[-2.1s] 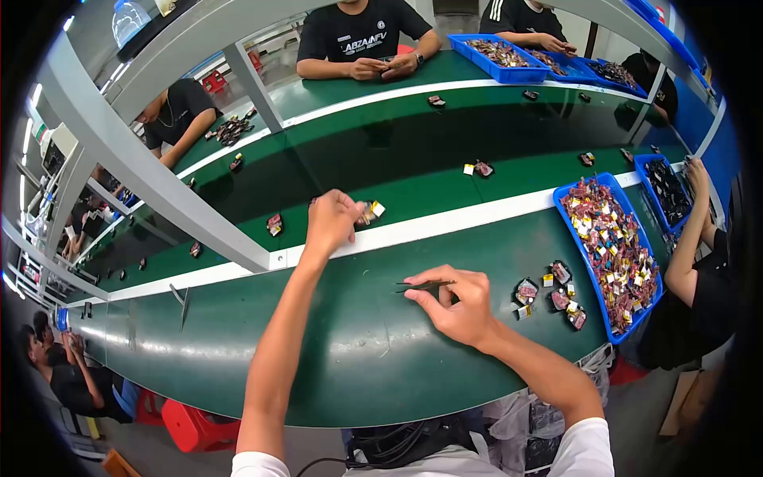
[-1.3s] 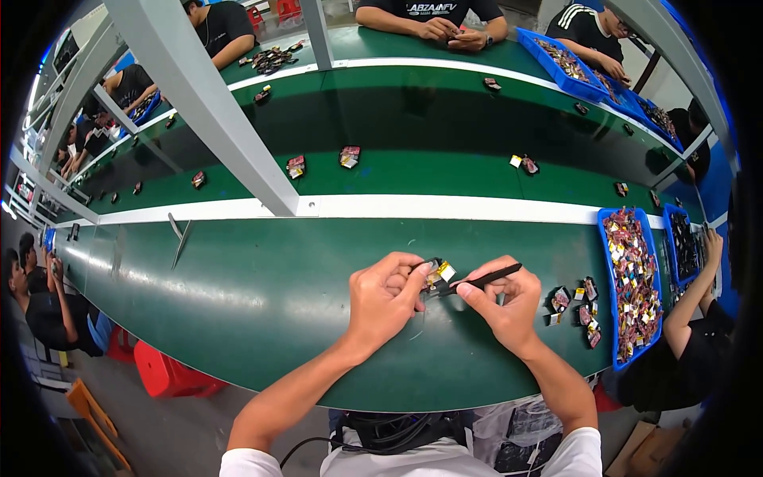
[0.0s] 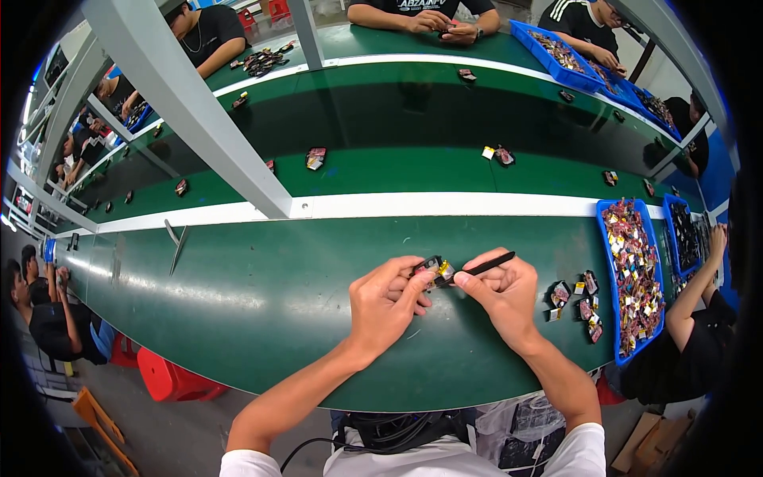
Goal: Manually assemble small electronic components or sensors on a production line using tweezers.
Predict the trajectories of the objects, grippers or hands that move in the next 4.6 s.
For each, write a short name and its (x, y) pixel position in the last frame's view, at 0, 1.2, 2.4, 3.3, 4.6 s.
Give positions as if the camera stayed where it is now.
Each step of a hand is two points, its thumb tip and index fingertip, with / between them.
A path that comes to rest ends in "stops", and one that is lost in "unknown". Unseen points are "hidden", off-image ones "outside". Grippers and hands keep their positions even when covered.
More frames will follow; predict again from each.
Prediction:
black tweezers: (479, 267) (485, 277) (482, 280) (471, 292) (465, 302)
small black electronic module with battery: (436, 271) (436, 282) stops
left hand: (427, 273)/(424, 261) (426, 273)/(438, 264) (426, 279)/(438, 270) (423, 274)/(433, 264) (428, 278)/(432, 271)
right hand: (460, 275)/(468, 268) (467, 284)/(478, 276) (462, 287)/(472, 280) (455, 294)/(464, 288) (453, 300)/(462, 304)

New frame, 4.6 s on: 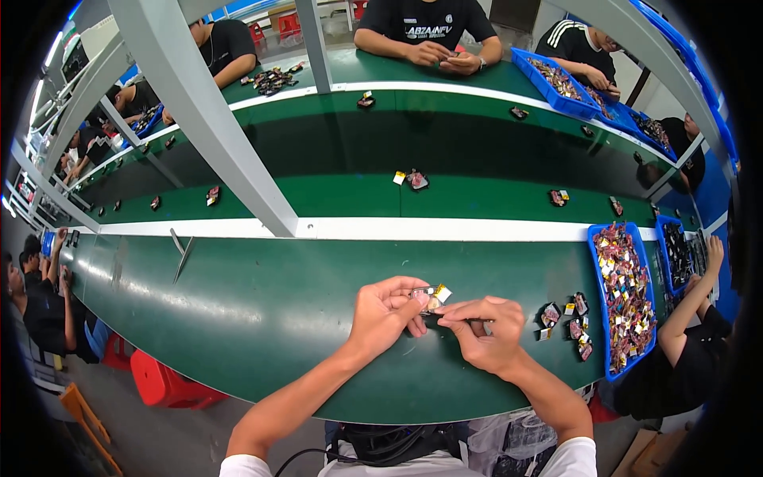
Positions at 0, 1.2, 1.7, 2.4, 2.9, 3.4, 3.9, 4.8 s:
black tweezers: (459, 317) (490, 269) (489, 268) (489, 277) (475, 291) (482, 282) (478, 284) (481, 291)
small black electronic module with battery: (432, 302) (324, 169) stops
small black electronic module with battery: (416, 180) (389, 179) (390, 194) (419, 288) (425, 293) (433, 296) (431, 300) (439, 293)
left hand: (424, 295)/(428, 288) (386, 180)/(371, 191) (389, 191)/(379, 202) (414, 275)/(414, 279) (422, 283)/(421, 282) (427, 289)/(432, 282) (426, 292)/(431, 287) (424, 283)/(433, 281)
right hand: (448, 316)/(456, 320) (475, 271)/(481, 265) (476, 270)/(483, 266) (477, 281)/(487, 271) (459, 296)/(467, 288) (464, 289)/(472, 283) (461, 292)/(468, 286) (463, 296)/(471, 290)

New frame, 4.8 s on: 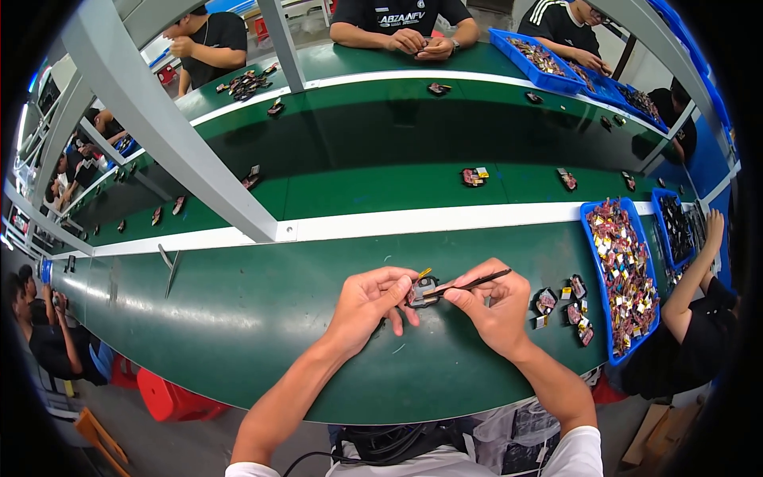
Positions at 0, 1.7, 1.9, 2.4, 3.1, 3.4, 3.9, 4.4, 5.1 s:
black tweezers: (470, 284) (463, 281) (464, 279) (463, 286) (460, 296) (451, 310) (453, 296) (462, 274) (460, 278)
small black electronic module with battery: (423, 291) (424, 288) (423, 287) (424, 290) (419, 286) (414, 287) (407, 270) (352, 224) (294, 174)
small black electronic module with battery: (475, 176) (475, 176) (475, 176) (475, 176) (475, 176) (475, 176) (475, 176) (475, 176) (374, 212)
left hand: (408, 281)/(420, 277) (414, 286)/(422, 271) (414, 286)/(423, 273) (412, 284)/(423, 275) (410, 281)/(420, 271) (414, 290)/(417, 276) (397, 264)/(398, 253) (337, 161)/(329, 162) (362, 204)/(360, 207)
right hand: (450, 291)/(459, 284) (446, 288)/(453, 281) (446, 287)/(454, 279) (444, 292)/(453, 284) (440, 299)/(448, 294) (433, 311)/(441, 311) (436, 299)/(444, 295) (446, 278)/(455, 271) (442, 284)/(450, 276)

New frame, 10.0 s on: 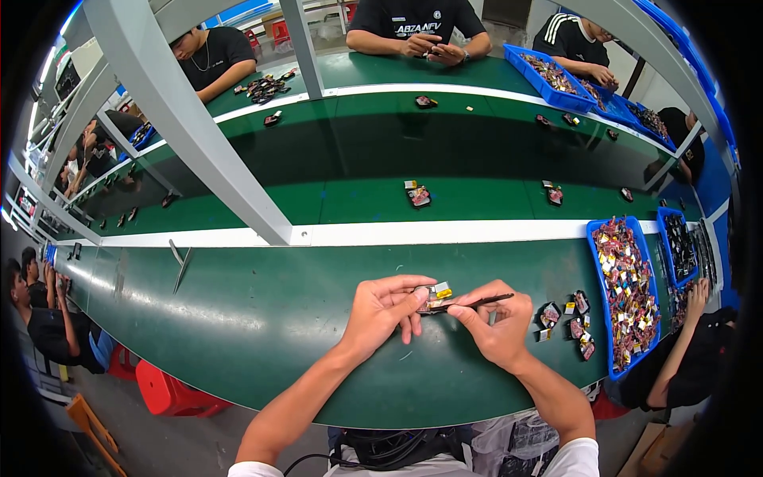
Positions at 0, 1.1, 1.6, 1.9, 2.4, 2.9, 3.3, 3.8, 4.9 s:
black tweezers: (472, 304) (471, 307) (470, 304) (467, 309) (466, 312) (461, 316) (469, 307) (464, 316) (473, 299)
small black electronic module with battery: (435, 299) (434, 299) (433, 297) (433, 297) (434, 300) (429, 301) (434, 294) (431, 295) (439, 284)
left hand: (424, 292)/(434, 283) (424, 292)/(434, 285) (422, 289)/(431, 282) (423, 289)/(432, 282) (426, 291)/(432, 285) (423, 292)/(425, 290) (426, 291)/(433, 280) (425, 290)/(431, 285) (430, 276)/(434, 273)
right hand: (454, 306)/(462, 300) (452, 308)/(462, 304) (451, 308)/(461, 300) (450, 311)/(459, 303) (448, 315)/(455, 313) (446, 318)/(454, 318) (452, 308)/(461, 307) (451, 315)/(455, 316) (458, 299)/(465, 299)

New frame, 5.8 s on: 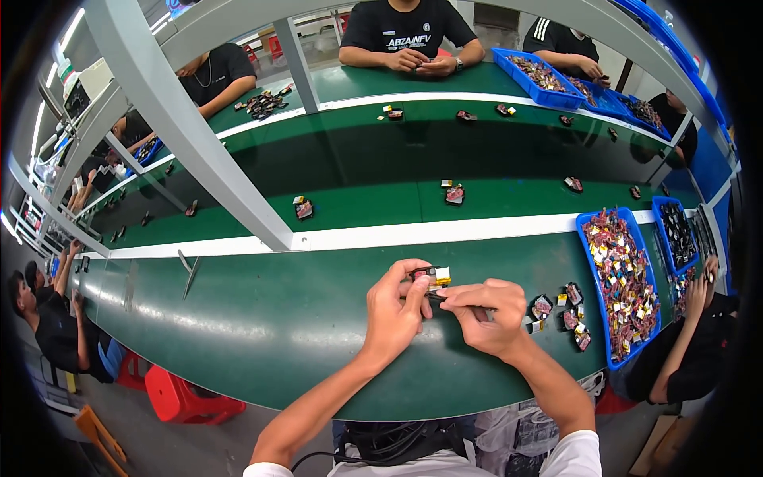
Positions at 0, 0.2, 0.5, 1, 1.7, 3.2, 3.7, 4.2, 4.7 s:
black tweezers: (461, 303) (464, 292) (483, 268) (479, 273) (467, 291) (464, 283) (486, 262) (484, 266) (484, 268)
small black electronic module with battery: (433, 280) (429, 276) (431, 274) (434, 279) (423, 275) (426, 267) (399, 202) stops
small black electronic module with battery: (303, 207) (303, 207) (303, 207) (303, 207) (303, 207) (303, 207) (303, 207) (243, 217) (209, 256)
left hand: (425, 278)/(426, 269) (418, 272)/(422, 263) (428, 282)/(428, 266) (436, 292)/(435, 271) (417, 275)/(423, 265) (421, 256)/(426, 256) (411, 221)/(394, 208) (243, 212)/(240, 225) (222, 251)/(218, 260)
right hand: (448, 301)/(453, 304) (454, 293)/(464, 292) (468, 272)/(477, 265) (463, 278)/(472, 270) (449, 293)/(456, 285) (457, 286)/(463, 282) (474, 266)/(482, 259) (467, 268)/(478, 261) (468, 273)/(477, 265)

